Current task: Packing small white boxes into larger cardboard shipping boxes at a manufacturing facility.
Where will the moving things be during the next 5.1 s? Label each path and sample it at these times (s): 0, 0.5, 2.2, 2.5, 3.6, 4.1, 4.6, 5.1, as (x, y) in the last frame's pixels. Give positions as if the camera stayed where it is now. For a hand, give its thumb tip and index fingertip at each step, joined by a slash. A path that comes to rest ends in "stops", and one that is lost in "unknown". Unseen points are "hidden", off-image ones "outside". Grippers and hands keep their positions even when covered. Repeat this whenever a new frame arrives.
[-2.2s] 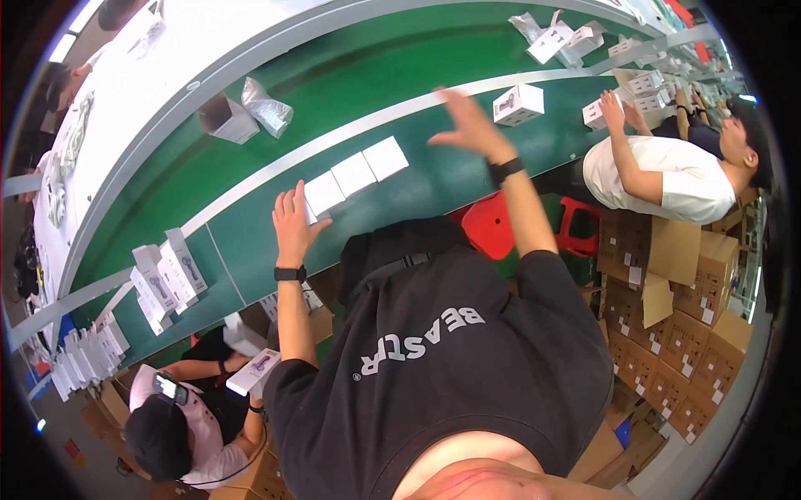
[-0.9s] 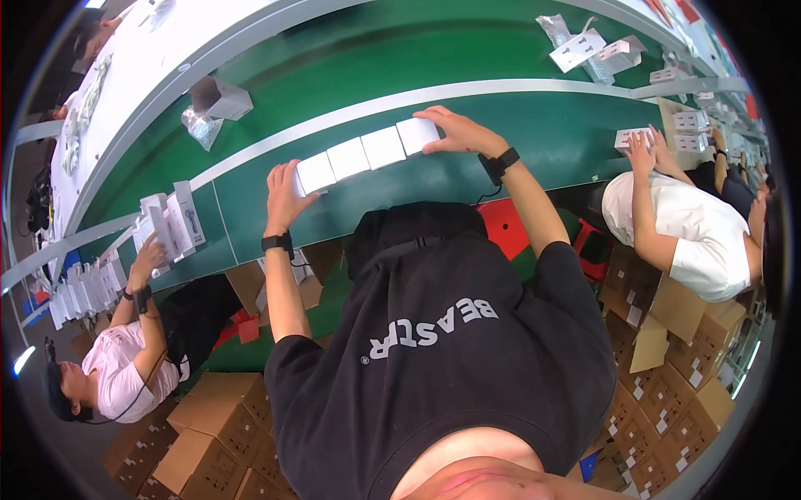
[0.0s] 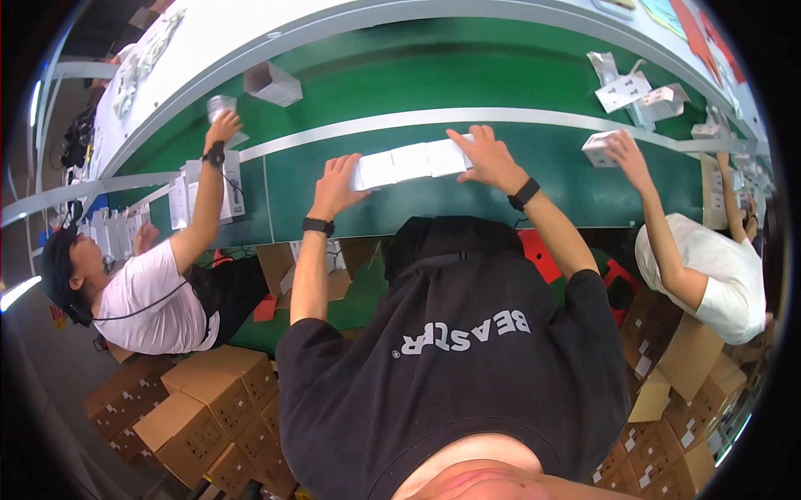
row of small white boxes: (403, 165) (396, 171) (450, 380) (438, 384) hidden hidden hidden hidden
small white box: (463, 152) (455, 174) (428, 384) (414, 386) hidden hidden hidden hidden
left hand: (365, 194)/(359, 153) (361, 190)/(360, 156) (468, 356)/(473, 368) (462, 348)/(470, 361) (411, 188)/(401, 184) (388, 213)/(385, 195) (385, 208)/(382, 200) (385, 300)/(384, 301)
right hand: (468, 177)/(456, 133) (461, 188)/(458, 153) (428, 382)/(436, 385) (414, 373)/(420, 381) (421, 323)/(422, 321) (478, 228)/(486, 218) (587, 121)/(574, 101) (575, 122)/(558, 100)

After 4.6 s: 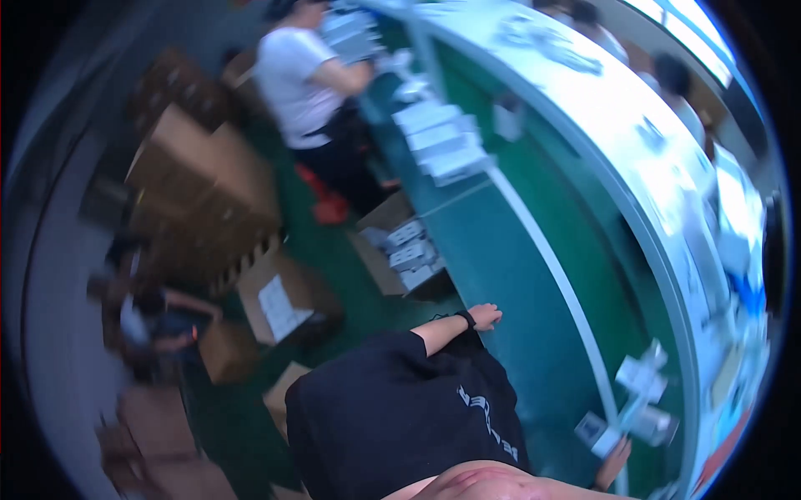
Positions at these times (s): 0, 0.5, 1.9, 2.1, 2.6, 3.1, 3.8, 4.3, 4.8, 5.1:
small white box: (592, 431) hidden (517, 290) (521, 295) (530, 299) (527, 298) (529, 305) (510, 298) (523, 304) (528, 311)
small white box: (607, 442) hidden (528, 311) (531, 313) (542, 325) (543, 325) (547, 331) (552, 329) stops
small white box: hidden hidden (606, 432) (606, 432) (587, 448) (583, 399) (565, 354) stops
left hand: (488, 327)/(494, 321) (394, 349)/(392, 348) (531, 307)/(539, 286) (540, 311)/(547, 297) (544, 313)/(552, 305) (543, 311)/(550, 305) (556, 291)/(565, 279) (496, 298)/(518, 269) (508, 307)/(544, 299) (517, 327)/(553, 309)
right hand: (614, 452)/(627, 437) (609, 443)/(623, 423) (529, 320)/(553, 299) (523, 323)/(555, 302) (584, 457)/(613, 446) (565, 411)/(591, 397) (554, 343)/(580, 333) (534, 345)/(563, 328) (531, 350)/(561, 327) (531, 353)/(564, 330)

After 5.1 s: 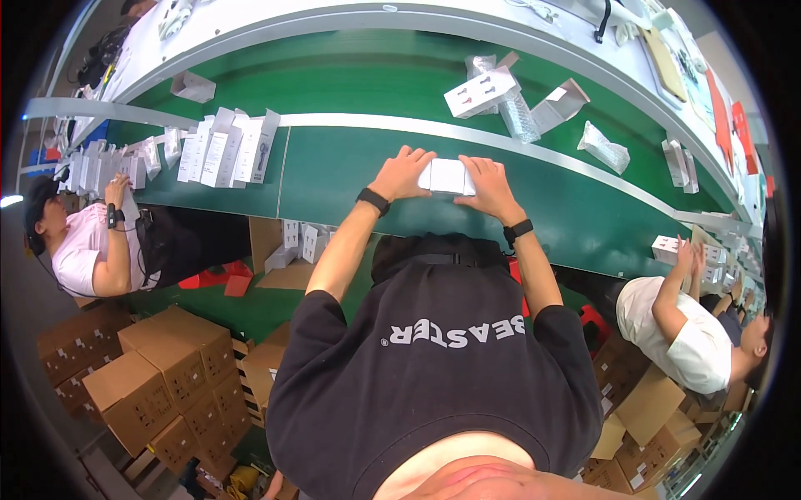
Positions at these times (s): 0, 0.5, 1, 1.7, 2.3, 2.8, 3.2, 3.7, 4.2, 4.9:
small white box: (421, 175) (421, 178) (425, 180) (432, 182) (455, 192) stops
small white box: (447, 176) (487, 181) (535, 209) (535, 209) (535, 209) (535, 209) (535, 209) (535, 209) (576, 228) (568, 228)
small white box: (472, 180) (504, 186) (567, 218) (567, 218) (567, 218) (567, 218) (567, 218) (567, 218) (597, 235) (581, 227)
small white box: hidden (625, 214) (625, 214) (601, 213) (546, 208) (554, 217) (558, 219) (558, 213) stops
small white box: hidden hidden (393, 160) (393, 160) (322, 152) (329, 147) (398, 154) (484, 200) (489, 205) (483, 200)
right hand: (459, 200)/(461, 157) (461, 204)/(466, 162) (571, 189)/(585, 164) (599, 229)/(620, 207) (540, 226)/(549, 188) (546, 234)/(557, 199) (549, 237)/(561, 202) (548, 231)/(560, 196) (541, 228)/(552, 190) (545, 225)/(553, 189)

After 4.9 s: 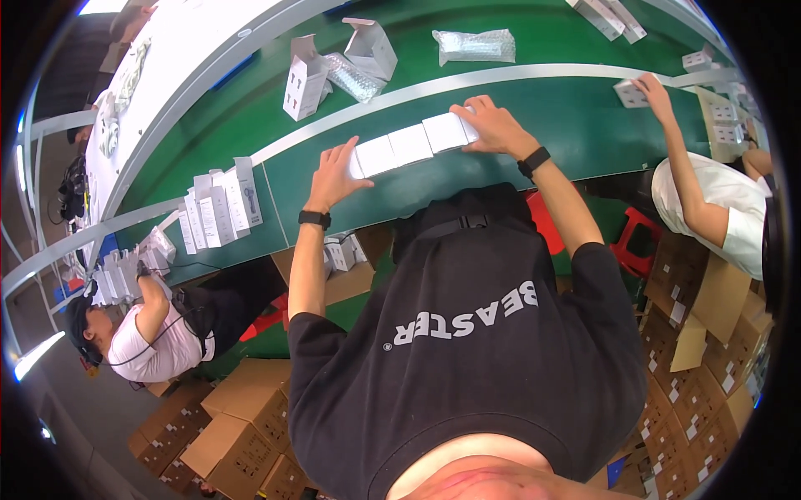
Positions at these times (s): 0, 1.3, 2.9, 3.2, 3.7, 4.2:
small white box: (376, 156) (440, 196) (495, 335) stops
small white box: (411, 145) (476, 267) (483, 349) stops
small white box: (443, 132) (493, 291) (473, 356) stops
small white box: (469, 124) (496, 275) (458, 355) stops
small white box: (353, 164) (440, 211) (509, 335) stops
left hand: (365, 177)/(356, 137) (415, 191)/(450, 173) (495, 317)/(502, 331) (495, 319)/(504, 333) (466, 288)/(477, 290) (410, 241)/(417, 238)
right hand: (469, 145)/(453, 108) (473, 266)/(501, 260) (457, 341)/(471, 354) (465, 342)/(474, 355) (472, 317)/(470, 317) (461, 321)/(457, 320)

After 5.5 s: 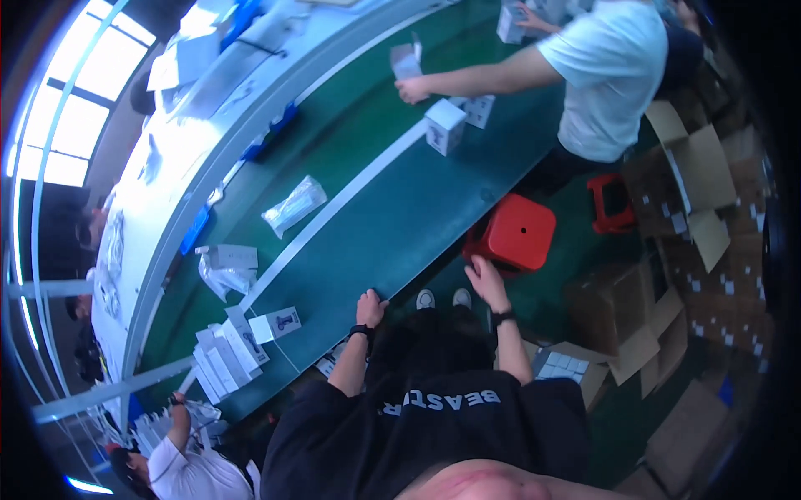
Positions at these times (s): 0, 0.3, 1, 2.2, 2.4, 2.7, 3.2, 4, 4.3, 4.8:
small white box: (444, 126) (449, 128) (428, 143) (340, 242) (343, 239) (349, 235) (350, 233) (346, 239) (347, 239) (343, 247)
small white box: (477, 109) (477, 109) (477, 106) (359, 224) (361, 221) (365, 219) (367, 216) (365, 222) stops
small white box: (274, 325) (274, 325) (274, 325) (274, 325) (274, 325) (283, 333) (287, 315) (318, 269) (317, 263) (317, 262)
left hand: (388, 301)/(375, 297) (391, 295)/(379, 290) (429, 145)/(398, 123) (329, 262)/(302, 236) (290, 302)/(256, 303) (293, 341)/(269, 329) (278, 304)/(266, 314) (300, 258)/(296, 275) (306, 261)/(304, 263) (305, 260)/(299, 265)
right hand: (470, 267)/(476, 256) (451, 147)/(472, 124) (501, 107)/(476, 79) (363, 240)/(336, 210) (358, 240)/(328, 211) (360, 243)/(331, 218) (358, 241)/(334, 216) (359, 243)/(333, 219) (359, 245)/(335, 219) (489, 112)/(472, 86)

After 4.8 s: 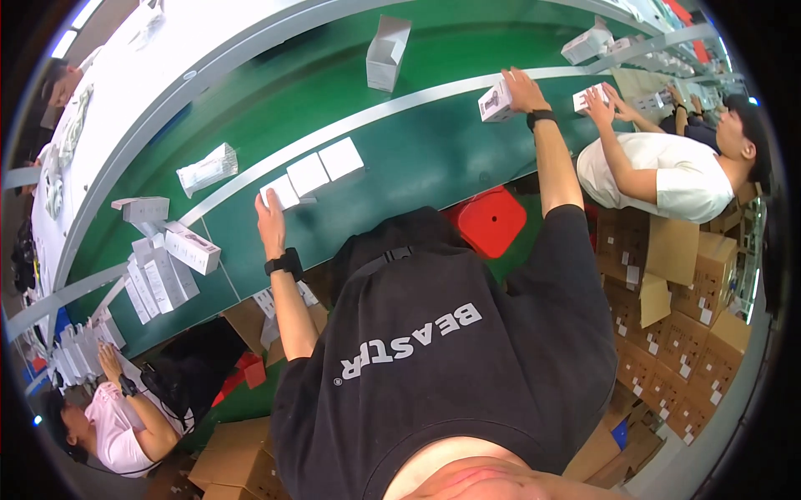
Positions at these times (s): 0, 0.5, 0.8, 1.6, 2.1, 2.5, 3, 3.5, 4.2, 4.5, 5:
small white box: (308, 176) (308, 176) (308, 176) (308, 176) (308, 176) (274, 207) (278, 207) (287, 201) (378, 210) (435, 305) (448, 312)
small white box: (342, 160) (342, 160) (342, 160) (342, 160) (342, 160) (300, 185) (305, 187) (317, 184) (392, 243) (425, 332) (433, 332)
small white box: (279, 195) (277, 200) (281, 199) (262, 216) hidden hidden hidden hidden hidden hidden hidden
small white box: (498, 101) (489, 123) (478, 130) (338, 164) (340, 163) (328, 167) (336, 166) (339, 164) (441, 324) (450, 402) (455, 385)
small white box: hidden hidden (507, 96) (365, 138) (367, 141) (352, 149) (359, 153) (364, 152) (440, 327) (434, 400) (437, 384)
small white box: hidden hidden (215, 290) (242, 267) (241, 241) (250, 216) (258, 215) (261, 207) (408, 242) (481, 354) (482, 351)
left hand: (269, 191)/(259, 194) (272, 202)/(258, 199) (275, 202)/(259, 198) (243, 275)/(218, 252) (235, 223)/(220, 237) (259, 205)/(236, 204) (280, 230)/(260, 190) (284, 219)/(262, 189) (384, 241)/(424, 229) (457, 339)/(485, 347) (468, 343)/(478, 345)
right hand: (504, 100)/(498, 70) (490, 127)/(499, 94) (490, 141)/(486, 100) (380, 155)/(353, 120) (380, 154)/(356, 124) (365, 165)/(346, 131) (366, 174)/(341, 139) (362, 174)/(345, 141) (420, 322)/(451, 313) (425, 391)/(446, 395) (434, 379)/(446, 381)

